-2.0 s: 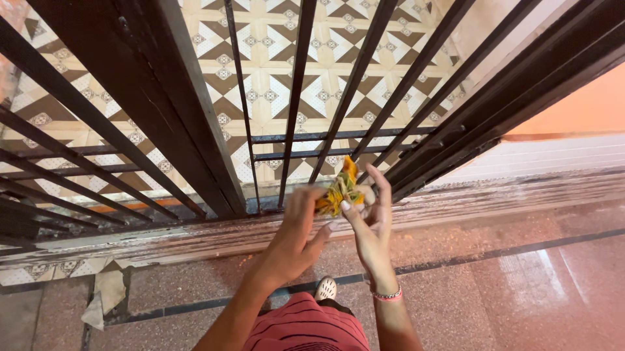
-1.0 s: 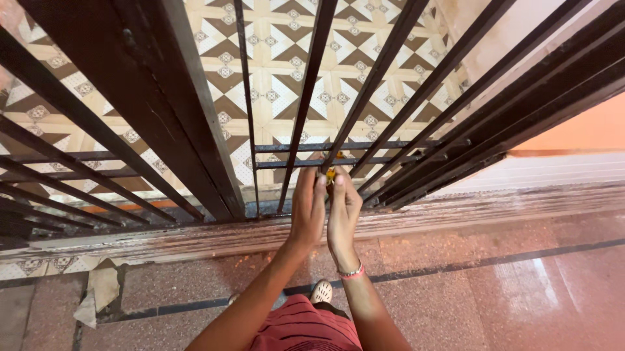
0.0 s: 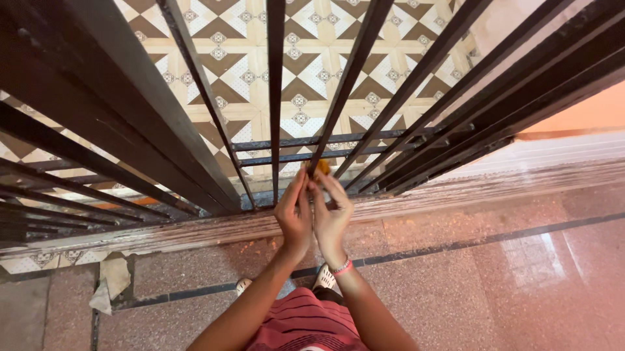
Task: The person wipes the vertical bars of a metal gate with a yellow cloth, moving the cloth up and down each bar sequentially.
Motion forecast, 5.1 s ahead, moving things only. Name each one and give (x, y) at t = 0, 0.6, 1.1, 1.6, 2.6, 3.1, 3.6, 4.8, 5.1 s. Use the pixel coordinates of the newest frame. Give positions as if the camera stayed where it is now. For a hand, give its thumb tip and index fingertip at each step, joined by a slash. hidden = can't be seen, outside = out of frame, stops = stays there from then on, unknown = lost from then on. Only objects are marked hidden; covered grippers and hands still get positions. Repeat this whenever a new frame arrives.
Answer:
yellow cloth: (321, 169) (329, 192) (322, 187) (328, 153) (337, 160) (323, 194) (323, 172) (329, 202) (320, 205)
left hand: (304, 186)/(300, 169) (319, 208)/(315, 195) (320, 203)/(320, 179) (324, 188)/(315, 159) (320, 196)/(328, 161) (310, 207)/(315, 178) (317, 195)/(317, 172) (323, 223)/(321, 222) (314, 205)/(317, 201)
right hand: (315, 187)/(320, 172) (335, 201)/(337, 192) (324, 196)/(319, 182) (331, 166)/(328, 156) (337, 170)/(340, 155) (320, 195)/(319, 182) (333, 174)/(329, 165) (332, 198)/(327, 196) (319, 225)/(318, 196)

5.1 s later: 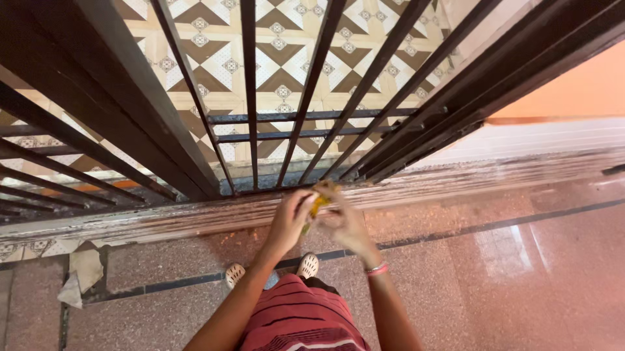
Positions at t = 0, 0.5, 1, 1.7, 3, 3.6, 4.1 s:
yellow cloth: (317, 202) (325, 193) (318, 181) (330, 163) (316, 200) (347, 254) (357, 261)
left hand: (311, 201)/(314, 197) (168, 239)/(175, 228) (229, 251)/(226, 249) (207, 286)/(203, 293) (312, 188)/(314, 190) (351, 249)/(346, 242) (360, 255)/(352, 252)
right hand: (317, 221)/(318, 193) (330, 193)/(332, 181) (308, 191)/(323, 173) (331, 155)/(327, 156) (326, 216)/(339, 180) (205, 332)/(186, 330) (207, 327)/(192, 326)

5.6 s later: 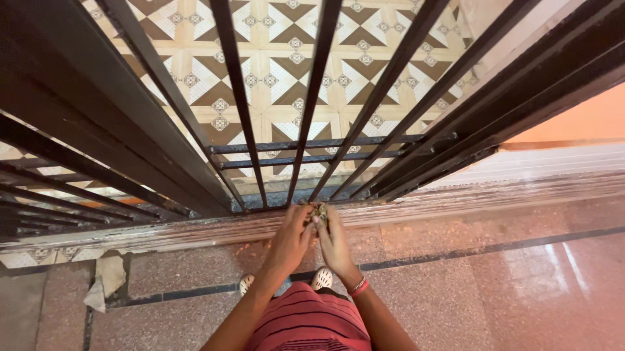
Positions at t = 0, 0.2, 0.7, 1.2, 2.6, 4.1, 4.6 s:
yellow cloth: (317, 214) (317, 201) (329, 181) (331, 176) (311, 198) (346, 171) (328, 198)
left hand: (312, 223)/(313, 209) (285, 212)/(283, 195) (299, 195)/(299, 166) (309, 177)/(314, 176) (296, 165)/(299, 171) (300, 175)/(296, 173) (312, 182)/(304, 169)
right hand: (316, 220)/(316, 205) (317, 209)/(322, 194) (326, 184)/(324, 184) (330, 178)/(331, 174) (316, 203)/(316, 192) (347, 167)/(342, 170) (331, 198)/(332, 191)

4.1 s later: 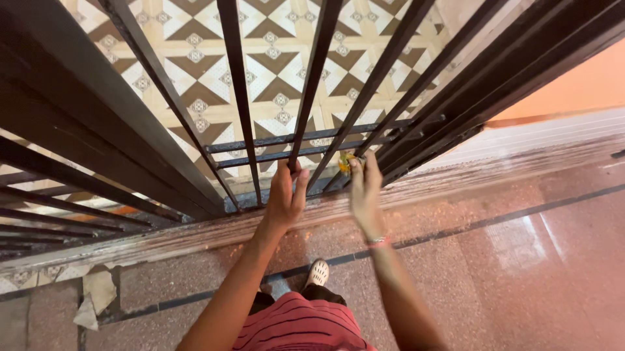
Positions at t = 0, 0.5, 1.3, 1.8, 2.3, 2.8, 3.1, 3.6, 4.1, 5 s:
yellow cloth: (347, 163) (327, 191) (349, 198) (372, 179) (352, 202) (371, 171) (362, 183) (364, 181) (355, 199) (352, 179)
left hand: (305, 170)/(300, 169) (318, 176)/(308, 164) (363, 193)/(351, 172) (373, 186)/(368, 180) (364, 188)/(357, 181) (356, 194)/(352, 177) (361, 195)/(355, 176) (355, 195)/(356, 180) (359, 188)/(355, 169) (353, 188)/(347, 165)
right hand: (347, 159)/(342, 162) (330, 191)/(330, 183) (346, 201)/(349, 185) (374, 178)/(369, 174) (348, 198)/(348, 189) (374, 167)/(372, 173) (366, 185)/(363, 181) (375, 178)/(373, 172) (349, 195)/(348, 188) (357, 182)/(355, 177)

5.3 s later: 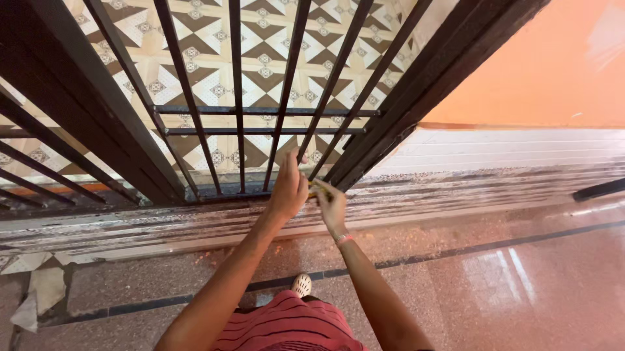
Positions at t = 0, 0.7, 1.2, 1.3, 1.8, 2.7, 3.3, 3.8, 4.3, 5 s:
yellow cloth: (318, 189) (327, 178) (330, 181) (325, 191) (310, 186) (350, 190) (340, 209) (319, 207) (318, 195) (341, 151)
left hand: (302, 174)/(305, 151) (298, 180)/(305, 157) (301, 185)/(304, 155) (300, 183)/(304, 155) (291, 197)/(289, 175) (319, 200)/(314, 200) (334, 216)/(328, 205) (303, 204)/(301, 204) (280, 194)/(278, 176) (292, 167)/(292, 156)
right hand: (317, 193)/(316, 183) (323, 176)/(327, 175) (344, 162)/(341, 155) (333, 169)/(333, 163) (328, 192)/(328, 193) (394, 197)/(393, 192) (358, 206)/(352, 203) (324, 208)/(326, 200) (314, 199)/(327, 184) (339, 155)/(346, 138)

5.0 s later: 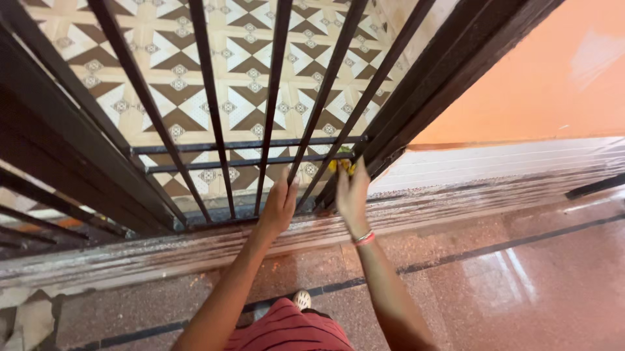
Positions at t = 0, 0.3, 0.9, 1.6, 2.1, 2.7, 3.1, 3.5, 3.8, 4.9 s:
yellow cloth: (342, 164) (334, 182) (338, 167) (329, 184) (336, 183) (346, 170) (324, 196) (334, 223) (328, 208) (319, 213)
left hand: (296, 182)/(294, 171) (300, 185)/(300, 183) (301, 180)/(300, 174) (299, 180)/(297, 173) (299, 180)/(301, 180) (301, 189)/(296, 173) (306, 180)/(307, 175) (304, 176)/(303, 178) (301, 174)/(300, 179) (302, 177)/(300, 184)
right hand: (340, 168)/(345, 152) (335, 192)/(346, 174) (339, 171)/(346, 155) (328, 184)/(325, 180) (331, 186)/(335, 170) (351, 172)/(361, 159) (328, 200)/(328, 188) (334, 224)/(338, 212) (329, 213)/(334, 197) (319, 227)/(329, 201)

